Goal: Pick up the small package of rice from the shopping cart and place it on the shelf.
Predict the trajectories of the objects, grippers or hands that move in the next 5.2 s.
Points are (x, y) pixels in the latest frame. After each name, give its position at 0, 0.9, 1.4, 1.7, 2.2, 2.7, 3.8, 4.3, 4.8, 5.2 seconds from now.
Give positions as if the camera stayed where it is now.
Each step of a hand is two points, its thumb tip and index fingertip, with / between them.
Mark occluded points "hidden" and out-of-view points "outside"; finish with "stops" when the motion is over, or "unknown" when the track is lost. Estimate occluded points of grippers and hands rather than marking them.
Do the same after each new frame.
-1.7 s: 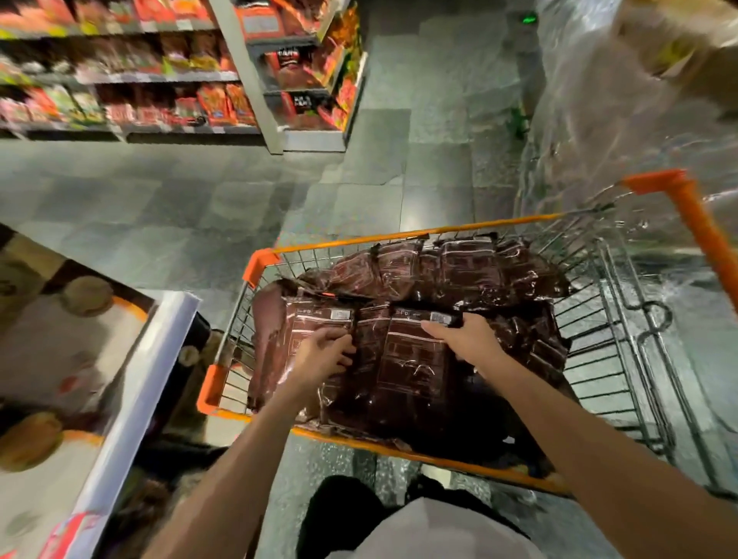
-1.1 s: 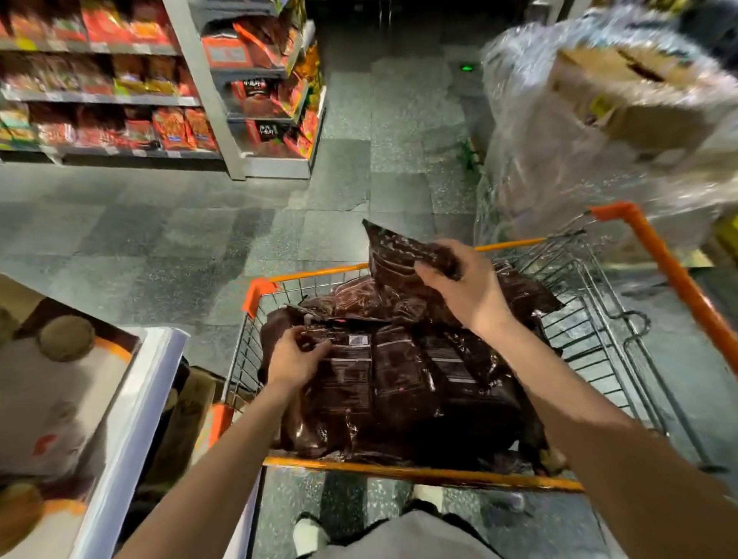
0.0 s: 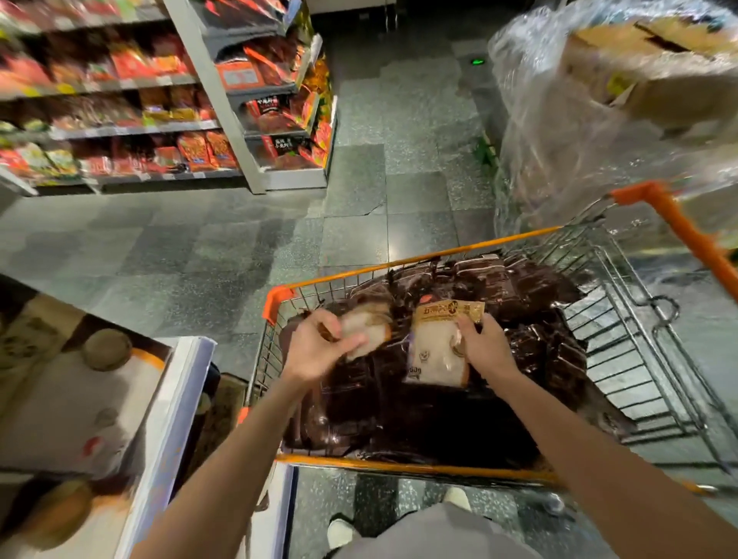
small brown and gold rice package: (442, 340) (380, 379) (360, 388) (358, 389) (387, 357) (371, 362) hidden hidden hidden hidden
small brown and gold rice package: (364, 326) (333, 387) (311, 373) (317, 366) hidden hidden hidden hidden hidden hidden
small brown and gold rice package: hidden (434, 375) (417, 371) (419, 375) (414, 311) (422, 383) hidden hidden hidden hidden
left hand: (369, 336)/(347, 336) (361, 363)/(341, 366) (345, 377)/(321, 365) (359, 386)/(329, 362) (374, 339)/(375, 341) (394, 374)/(366, 356) unknown
right hand: (462, 311)/(458, 319) (411, 341)/(426, 329) (402, 338)/(416, 337) (415, 333)/(422, 334) (455, 337)/(433, 306) (449, 371)/(460, 381) outside unknown

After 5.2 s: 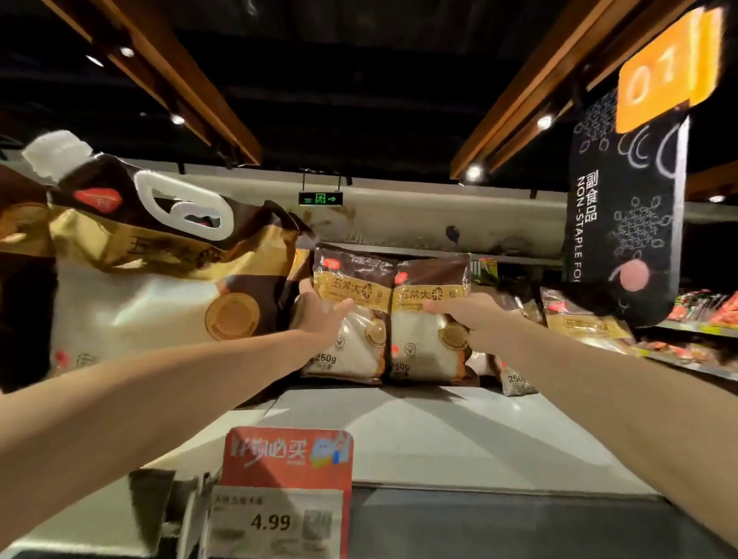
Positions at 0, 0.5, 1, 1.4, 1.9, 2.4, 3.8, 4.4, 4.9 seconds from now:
small brown and gold rice package: (349, 315) (352, 320) (350, 328) (344, 329) (339, 327) (337, 327) hidden hidden hidden
small brown and gold rice package: (430, 319) (430, 338) (421, 334) (412, 333) (409, 332) (408, 334) hidden hidden hidden
left hand: (346, 298)/(320, 289) (340, 297)/(319, 279) (339, 314)/(336, 272) (366, 386)/(368, 315) (362, 380)/(364, 319) (354, 377)/(362, 320) unknown
right hand: (417, 303)/(444, 309) (456, 346)/(457, 347) (431, 339)/(429, 342) (413, 342)/(417, 324) (413, 346)/(442, 311) (419, 392)/(419, 375) unknown

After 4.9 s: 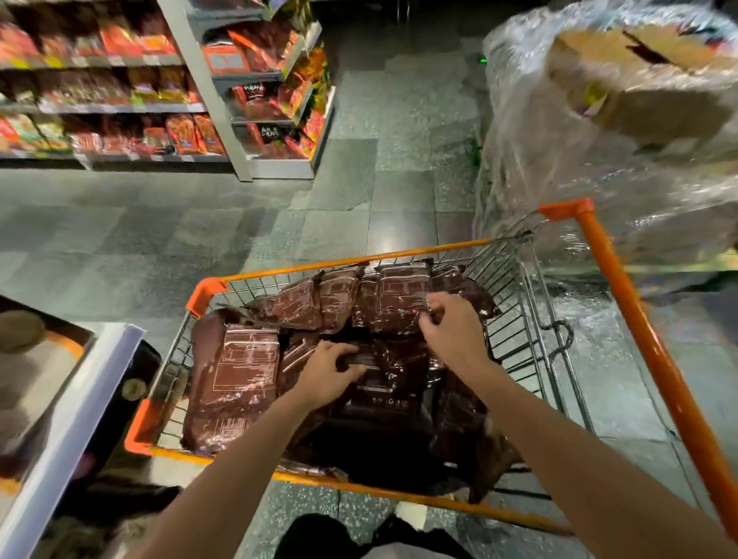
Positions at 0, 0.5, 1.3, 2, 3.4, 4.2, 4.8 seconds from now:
small brown and gold rice package: (401, 295) (382, 305) (389, 290) (381, 327) (351, 306) hidden hidden
small brown and gold rice package: (461, 288) (461, 288) (461, 288) (439, 294) (388, 319) (302, 323) (317, 331)
left hand: (365, 365)/(355, 352) (361, 354)/(352, 340) (375, 258)/(390, 287) (378, 328)/(378, 326) (367, 331)/(375, 321) (240, 329)/(228, 335) (255, 337)/(241, 343)
right hand: (420, 314)/(426, 298) (401, 300)/(415, 304) (435, 288)/(422, 295) (438, 281)/(472, 278) (404, 303)/(410, 299) (303, 325)/(314, 319) (320, 328)/(326, 319)

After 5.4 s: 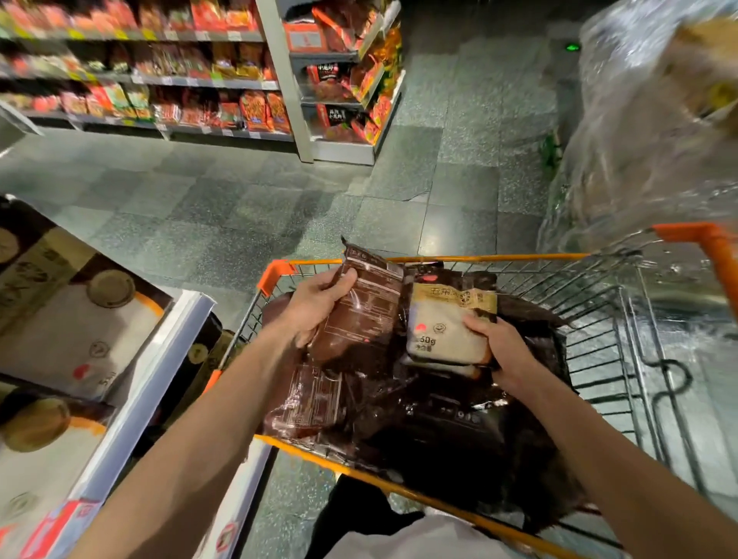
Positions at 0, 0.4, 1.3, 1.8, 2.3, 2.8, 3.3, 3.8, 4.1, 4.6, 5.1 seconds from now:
small brown and gold rice package: (450, 319) (522, 325) (522, 342) (416, 285) outside hidden hidden hidden hidden hidden hidden
small brown and gold rice package: (360, 311) (433, 291) (404, 342) (280, 336) outside hidden hidden hidden hidden hidden hidden
left hand: (361, 276)/(365, 283) (415, 305)/(434, 290) (400, 350)/(395, 349) (292, 339)/(286, 318) outside unknown
right hand: (460, 319)/(456, 315) (535, 327)/(532, 324) (532, 345)/(537, 333) (426, 294)/(418, 284) outside unknown

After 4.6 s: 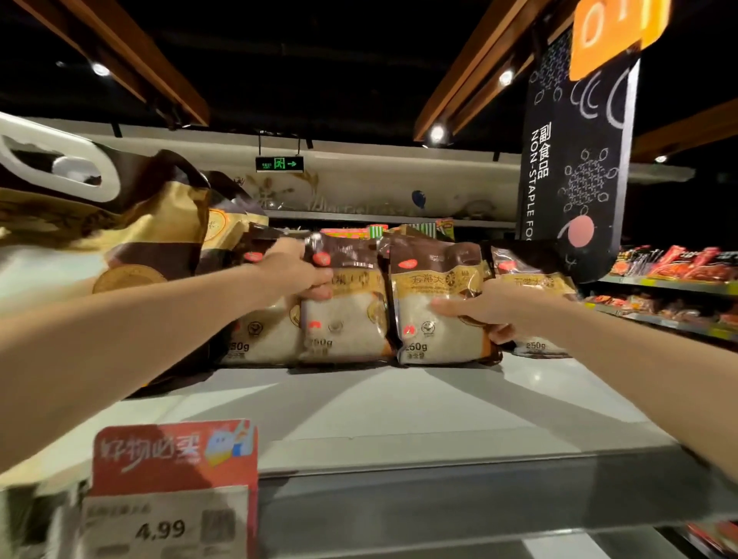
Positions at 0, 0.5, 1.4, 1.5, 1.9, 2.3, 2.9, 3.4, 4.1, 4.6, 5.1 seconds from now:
small brown and gold rice package: (441, 302) (444, 306) (510, 296) (514, 292) (516, 300) (512, 300) (531, 305) (531, 305) hidden hidden hidden
small brown and gold rice package: (344, 302) (351, 297) (363, 303) (363, 303) (364, 305) (366, 308) (370, 311) (379, 350) hidden hidden hidden
left hand: (331, 276)/(325, 268) (329, 270)/(330, 266) (355, 354)/(381, 275) (358, 352)/(372, 303) unknown
right hand: (429, 300)/(474, 321) (436, 304)/(466, 319) (515, 292)/(539, 305) (520, 287)/(537, 299) (511, 331)/(543, 306) (509, 352)/(524, 348) (526, 314)/(522, 299) outside unknown

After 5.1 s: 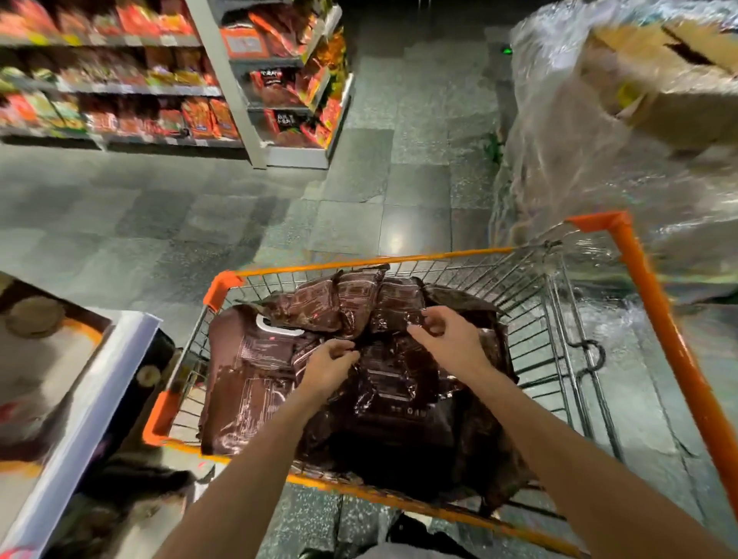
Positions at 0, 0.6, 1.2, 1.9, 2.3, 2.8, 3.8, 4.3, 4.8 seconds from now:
pair of small brown and gold rice packages: (331, 304) (331, 304) (312, 302) (309, 299) (308, 286) (376, 355) (328, 353) (333, 358) (330, 347)
small brown and gold rice package: (398, 302) (398, 302) (398, 302) (398, 302) hidden hidden (393, 300) (397, 305) (416, 305)
left hand: (357, 354)/(356, 349) (287, 339)/(290, 337) (289, 337)/(294, 332) (279, 350)/(285, 342) (298, 308)/(265, 269) (356, 315)/(348, 334) (325, 348)/(325, 345) (329, 346)/(323, 341) (332, 348)/(332, 350)
right hand: (409, 326)/(422, 314) (336, 339)/(330, 316) (331, 323)/(334, 324) (325, 315)/(328, 317) (310, 256)/(314, 255) (377, 274)/(388, 286) (373, 316)/(389, 304) (405, 307)/(406, 306) (419, 252)/(417, 261)

